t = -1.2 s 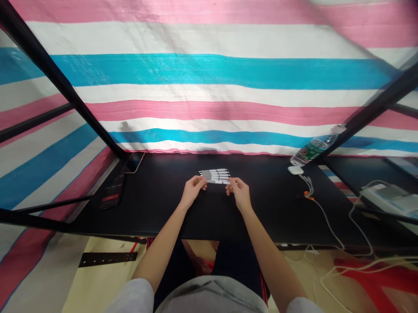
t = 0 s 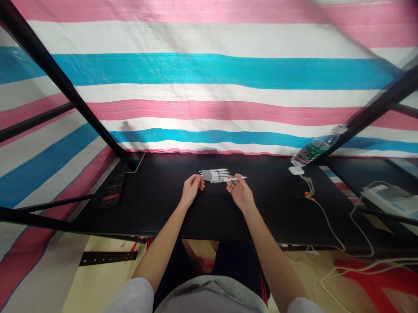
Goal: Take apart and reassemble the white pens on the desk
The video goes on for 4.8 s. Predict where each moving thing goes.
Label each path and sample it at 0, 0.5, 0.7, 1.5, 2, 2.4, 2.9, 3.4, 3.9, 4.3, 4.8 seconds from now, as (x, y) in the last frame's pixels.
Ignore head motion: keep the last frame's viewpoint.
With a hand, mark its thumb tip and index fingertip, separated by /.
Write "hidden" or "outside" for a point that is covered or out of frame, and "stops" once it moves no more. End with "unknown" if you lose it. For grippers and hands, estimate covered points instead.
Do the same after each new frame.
white pen with grey grip: (227, 180) (228, 181) (228, 180) (217, 187) (215, 191) stops
left hand: (201, 175)/(204, 178) (198, 174)/(201, 178) (198, 175)/(201, 178) (213, 188)/(214, 188) (212, 192)/(213, 190) (212, 194)/(213, 192) (206, 181)/(208, 183) (202, 183)/(204, 181) (205, 178)/(205, 180) (203, 177)/(201, 184) (201, 176)/(197, 188)
right hand: (239, 175)/(235, 177) (248, 175)/(240, 181) (248, 174)/(240, 181) (230, 180)/(226, 184) (220, 188)/(220, 192) (220, 188)/(221, 193) (230, 183)/(227, 185) (232, 183)/(229, 180) (232, 178)/(231, 178) (227, 181)/(227, 182) (224, 186)/(220, 185)

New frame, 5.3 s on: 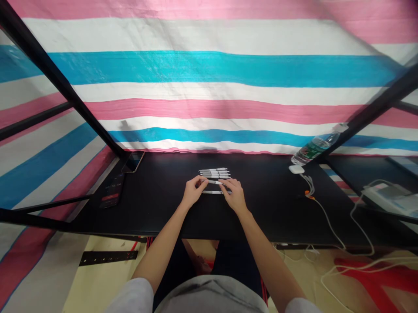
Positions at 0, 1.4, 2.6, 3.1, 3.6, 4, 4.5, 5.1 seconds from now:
white pen with grey grip: (215, 182) (208, 178) (227, 183) (236, 181) (236, 182) (233, 179) (226, 179) (218, 184)
left hand: (208, 181)/(208, 182) (193, 172)/(195, 174) (197, 172)/(197, 175) (198, 173)/(198, 175) (199, 174)/(199, 176) (199, 174)/(199, 176) (200, 174)/(200, 175) (211, 183)/(210, 186)
right hand: (221, 184)/(218, 181) (223, 185)/(216, 180) (225, 183)/(224, 181) (237, 175)/(231, 170) (236, 176)/(235, 175) (230, 180)/(230, 176) (229, 182)/(224, 176) (223, 187)/(214, 180)

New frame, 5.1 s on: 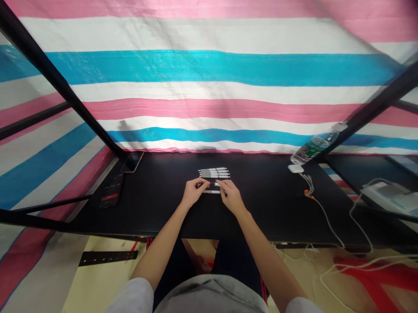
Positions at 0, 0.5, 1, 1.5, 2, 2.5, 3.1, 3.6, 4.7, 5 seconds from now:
left hand: (210, 182)/(209, 185) (211, 184)/(211, 185) (204, 178)/(204, 181) (205, 179)/(205, 178) (207, 180)/(208, 180) (208, 182)/(209, 181) (200, 175)/(207, 176) (202, 176)/(200, 176) (205, 178)/(201, 177) (205, 178)/(203, 176)
right hand: (222, 187)/(213, 180) (218, 187)/(213, 183) (221, 185)/(217, 183) (222, 184)/(218, 183) (220, 185)/(216, 183) (220, 186)/(215, 184) (225, 183)/(220, 180) stops

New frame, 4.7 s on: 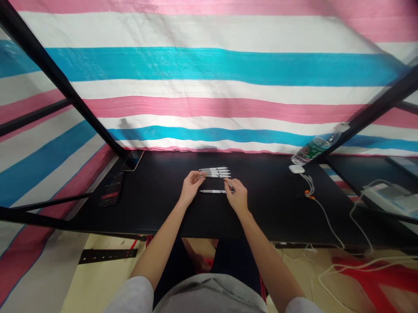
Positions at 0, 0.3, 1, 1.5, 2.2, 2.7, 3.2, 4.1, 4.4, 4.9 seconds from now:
left hand: (205, 177)/(201, 176) (206, 177)/(203, 175) (205, 176)/(206, 177) (210, 181)/(209, 179) (207, 177)/(206, 178) stops
right hand: (227, 182)/(222, 179) (227, 182)/(222, 180) (224, 183)/(220, 181) (222, 186)/(216, 180) (223, 183)/(221, 182) (227, 179)/(227, 179) (228, 179)/(227, 179) (230, 178)/(231, 179) (230, 177)/(230, 177) (230, 175)/(228, 174)

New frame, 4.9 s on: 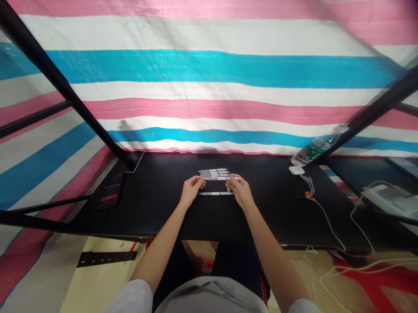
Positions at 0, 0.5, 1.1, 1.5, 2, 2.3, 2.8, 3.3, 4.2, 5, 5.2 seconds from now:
white pen with grey grip: (221, 178) (221, 179) (222, 179) (226, 178) (229, 178) (229, 178) (222, 182) (215, 185) (216, 189) stops
left hand: (206, 178)/(206, 179) (207, 180)/(207, 182) (208, 180)/(207, 183) (206, 179)/(207, 177) (200, 177)/(202, 177) (200, 178)/(203, 178) (212, 187)/(213, 184) (207, 186)/(209, 186) (214, 194)/(214, 188) (204, 179)/(202, 174) (204, 178)/(203, 176)
right hand: (230, 177)/(228, 176) (230, 177)/(228, 177) (233, 176)/(230, 176) (245, 171)/(235, 175) (248, 173)/(241, 178) (246, 173)/(241, 177) (239, 173)/(229, 178) (222, 184)/(221, 185) (223, 184)/(220, 186) (227, 176)/(228, 171) (226, 176)/(227, 173)

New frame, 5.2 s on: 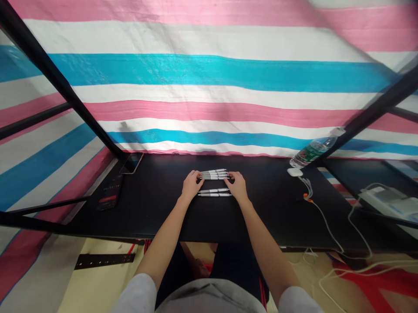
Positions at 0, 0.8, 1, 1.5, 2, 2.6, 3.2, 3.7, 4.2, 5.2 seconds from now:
left hand: (203, 180)/(203, 177) (205, 178)/(206, 180) (205, 177)/(204, 182) (204, 176)/(204, 180) (206, 177)/(206, 179) (208, 178)/(207, 174) (206, 176)/(206, 180) (207, 177)/(207, 178) (206, 176)/(205, 182) (192, 168)/(193, 171)
right hand: (225, 178)/(226, 175) (225, 178)/(223, 180) (225, 178)/(224, 178) (222, 179)/(222, 178) (223, 178)/(223, 177) (224, 179)/(223, 177) (222, 181)/(218, 178) (223, 182)/(219, 179) (218, 182)/(213, 178) (225, 181)/(217, 175)

